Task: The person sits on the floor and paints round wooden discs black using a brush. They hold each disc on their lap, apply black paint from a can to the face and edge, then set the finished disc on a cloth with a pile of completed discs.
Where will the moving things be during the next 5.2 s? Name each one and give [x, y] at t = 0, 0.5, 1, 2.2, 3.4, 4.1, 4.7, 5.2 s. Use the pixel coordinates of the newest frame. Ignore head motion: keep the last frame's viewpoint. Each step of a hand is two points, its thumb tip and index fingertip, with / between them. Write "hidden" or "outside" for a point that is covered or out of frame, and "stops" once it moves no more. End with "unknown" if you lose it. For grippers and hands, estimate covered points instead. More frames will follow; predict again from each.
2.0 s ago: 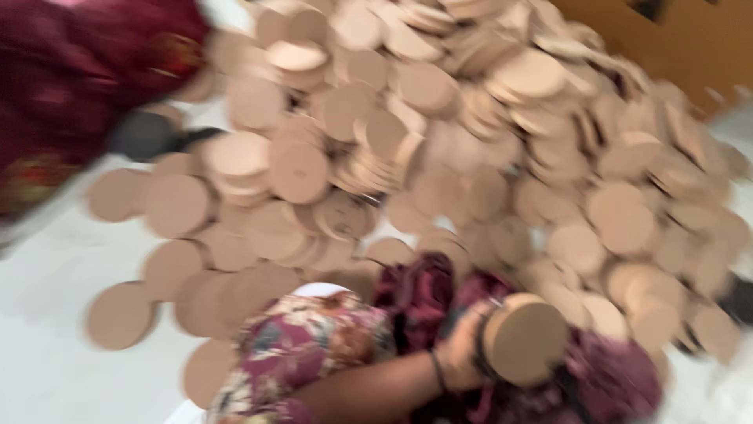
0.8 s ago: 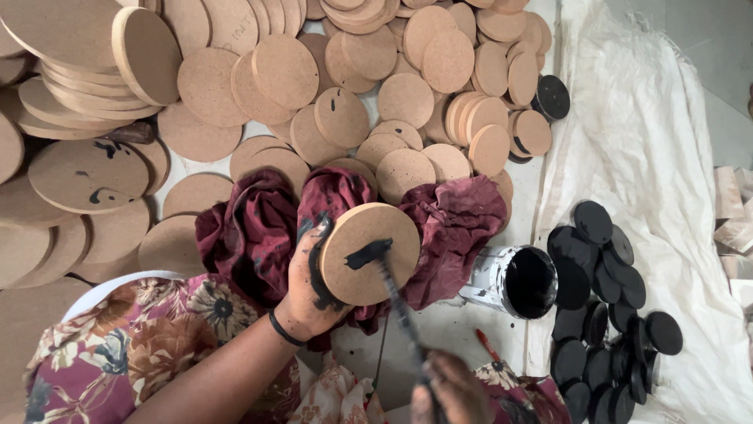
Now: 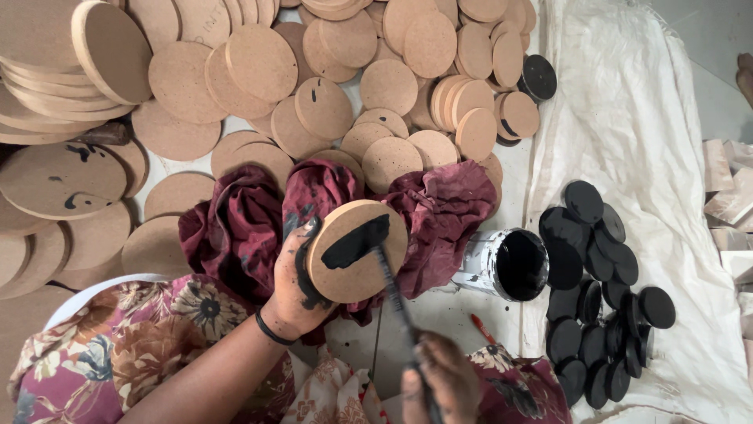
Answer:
black paintbrush: [409, 336] [395, 344] [412, 341] [395, 353] [419, 338] [412, 363] [436, 365] [402, 349]
left hand: [308, 225]/[357, 221] [317, 230]/[362, 232] [319, 237]/[359, 236] [314, 226]/[360, 227] [312, 224]/[357, 230] [308, 224]/[350, 221] [301, 221]/[348, 219] [301, 231]/[343, 228]
right hand: [406, 367]/[415, 352] [397, 374]/[407, 354] [408, 368]/[422, 351] [407, 394]/[415, 371] [424, 370]/[434, 352] [419, 391]/[426, 372] [445, 393]/[459, 374] [405, 370]/[421, 358]

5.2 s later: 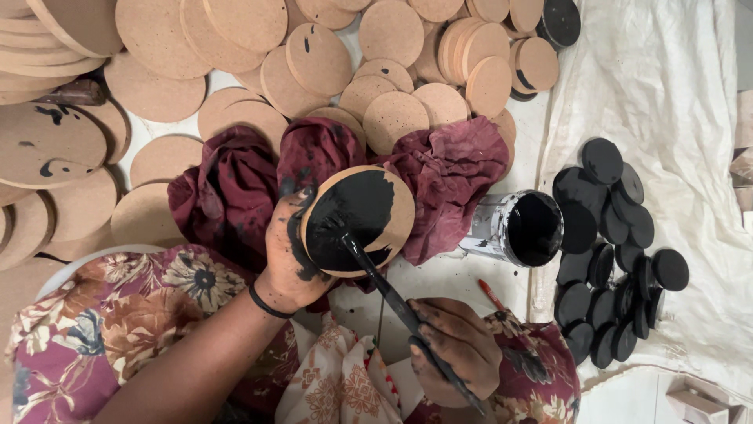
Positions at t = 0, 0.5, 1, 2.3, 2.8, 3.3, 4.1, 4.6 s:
round wooden disc: [358, 221] [357, 222] [348, 211] [341, 207] [342, 211] [336, 201] [354, 221] [342, 215]
black paintbrush: [407, 316] [406, 322] [453, 313] [407, 325] [419, 312] [385, 344] [397, 335] [427, 341]
left hand: [301, 197]/[345, 193] [305, 195]/[353, 194] [293, 184]/[340, 181] [285, 187]/[331, 179] [283, 189]/[327, 180] [273, 185]/[325, 171] [298, 198]/[338, 194] [283, 191]/[329, 182]
right hand: [411, 337]/[427, 325] [401, 345]/[419, 329] [447, 339]/[465, 324] [400, 344]/[421, 346] [413, 349]/[435, 337] [386, 373]/[404, 365] [396, 363]/[413, 341] [429, 358]/[441, 351]

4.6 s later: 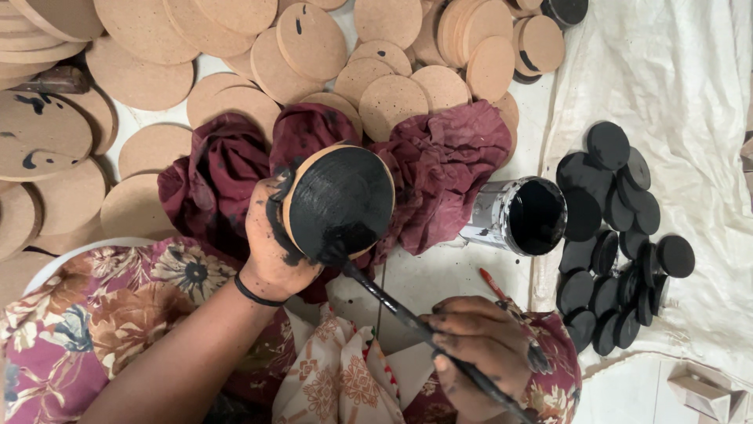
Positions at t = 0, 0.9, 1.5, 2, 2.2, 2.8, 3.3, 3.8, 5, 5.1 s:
round wooden disc: [340, 204] [342, 204] [349, 211] [357, 225] [356, 224] [349, 219] [341, 210] [330, 199] [344, 204] [343, 202]
black paintbrush: [426, 331] [444, 326] [453, 320] [417, 312] [430, 302] [439, 315] [423, 323] [400, 332] [407, 289] [403, 301]
left hand: [279, 181]/[326, 170] [281, 175]/[322, 165] [291, 181]/[334, 178] [305, 194]/[349, 197] [301, 192]/[349, 194] [291, 192]/[338, 187] [276, 190]/[323, 179] [263, 181]/[314, 167] [286, 182]/[322, 174] [284, 178]/[318, 172]
right hand: [428, 349]/[440, 341] [442, 342]/[457, 332] [452, 349]/[467, 330] [410, 329]/[430, 320] [424, 319]/[445, 313] [436, 330]/[454, 328] [421, 344]/[437, 339] [394, 355]/[415, 357] [402, 319]/[419, 311] [388, 323]/[407, 313]

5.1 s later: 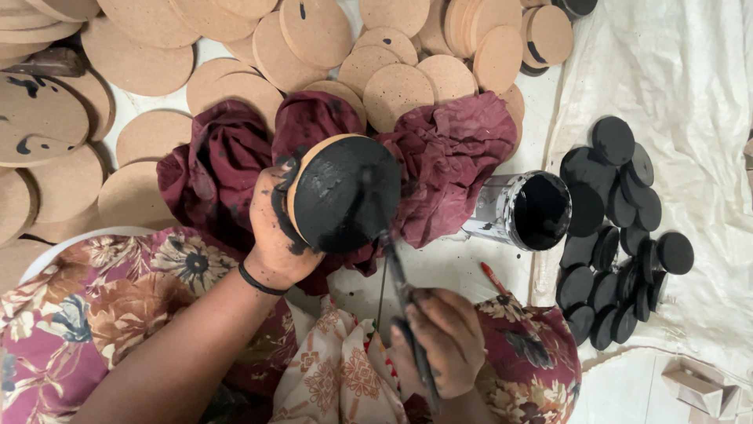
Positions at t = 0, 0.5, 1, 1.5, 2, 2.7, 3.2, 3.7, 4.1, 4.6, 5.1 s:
round wooden disc: [345, 193] [345, 196] [349, 196] [343, 191] [343, 191] [352, 200] [359, 205] [364, 212] [366, 211] [356, 203] [348, 195]
black paintbrush: [404, 294] [413, 284] [382, 312] [364, 320] [385, 310] [393, 313] [357, 312] [413, 282] [429, 275] [385, 316] [365, 320]
left hand: [285, 168]/[320, 162] [284, 173]/[323, 163] [286, 174]/[332, 163] [278, 173]/[321, 161] [278, 169]/[323, 158] [292, 176]/[322, 169] [301, 181]/[351, 172] [314, 179]/[366, 171] [314, 187]/[364, 183] [295, 176]/[344, 166] [284, 176]/[330, 163]
right hand: [389, 317]/[408, 306] [398, 320]/[419, 309] [383, 342]/[403, 333] [375, 345]/[392, 339] [387, 339]/[405, 334] [387, 331]/[404, 323] [367, 343]/[387, 335] [401, 324]/[418, 312] [410, 312]/[430, 302] [391, 340]/[402, 329] [376, 345]/[391, 340]

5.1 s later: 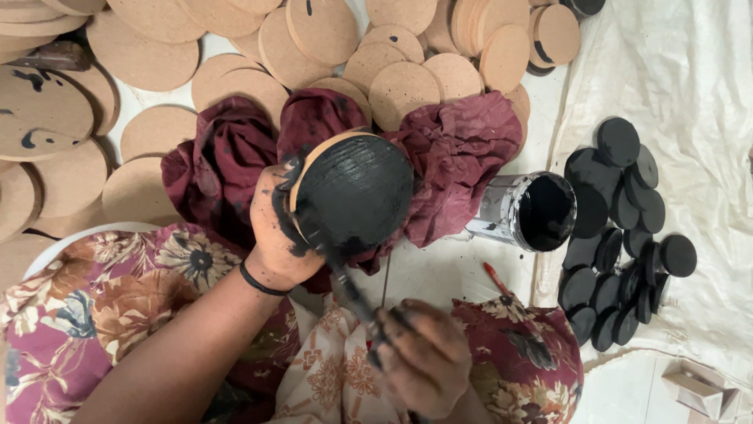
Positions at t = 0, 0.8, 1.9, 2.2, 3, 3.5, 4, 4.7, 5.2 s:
round wooden disc: [352, 193] [345, 187] [348, 189] [343, 187] [344, 188] [338, 182] [342, 185] stops
black paintbrush: [367, 318] [369, 317] [429, 283] [414, 300] [434, 282] [412, 310] [425, 282] [396, 320] [436, 308]
left hand: [288, 174]/[334, 161] [280, 163]/[325, 154] [282, 160]/[329, 153] [274, 161]/[325, 151] [277, 163]/[323, 155] [270, 157]/[322, 144] [275, 160]/[323, 150] [277, 163]/[327, 153] [278, 157]/[323, 151]
right hand: [379, 344]/[393, 338] [378, 351]/[392, 336] [420, 325]/[438, 312] [406, 338]/[424, 323] [425, 317]/[441, 303] [416, 345]/[433, 329] [417, 327]/[433, 305] [412, 354]/[423, 334] [440, 340]/[452, 320]

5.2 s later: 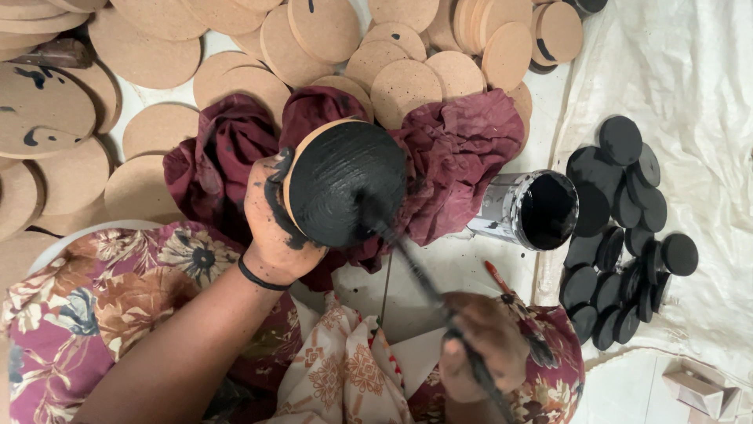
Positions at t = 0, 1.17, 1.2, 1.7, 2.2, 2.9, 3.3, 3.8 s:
round wooden disc: [346, 184] [348, 184] [347, 185] [335, 174] [329, 167] [343, 178] stops
black paintbrush: [438, 306] [437, 295] [441, 284] [434, 296] [391, 313] [419, 305] [434, 309] [438, 318]
left hand: [279, 155]/[325, 149] [279, 157]/[325, 149] [279, 156]/[325, 148] [260, 147]/[316, 134] [251, 144]/[306, 127] [276, 147]/[327, 132] [272, 149]/[326, 133] [266, 147]/[319, 133]
right hand: [442, 338]/[453, 318] [439, 334]/[451, 307] [443, 330]/[455, 303] [440, 330]/[448, 305] [413, 359]/[423, 338] [429, 338]/[438, 313] [452, 343]/[460, 325] [465, 347]/[470, 332]

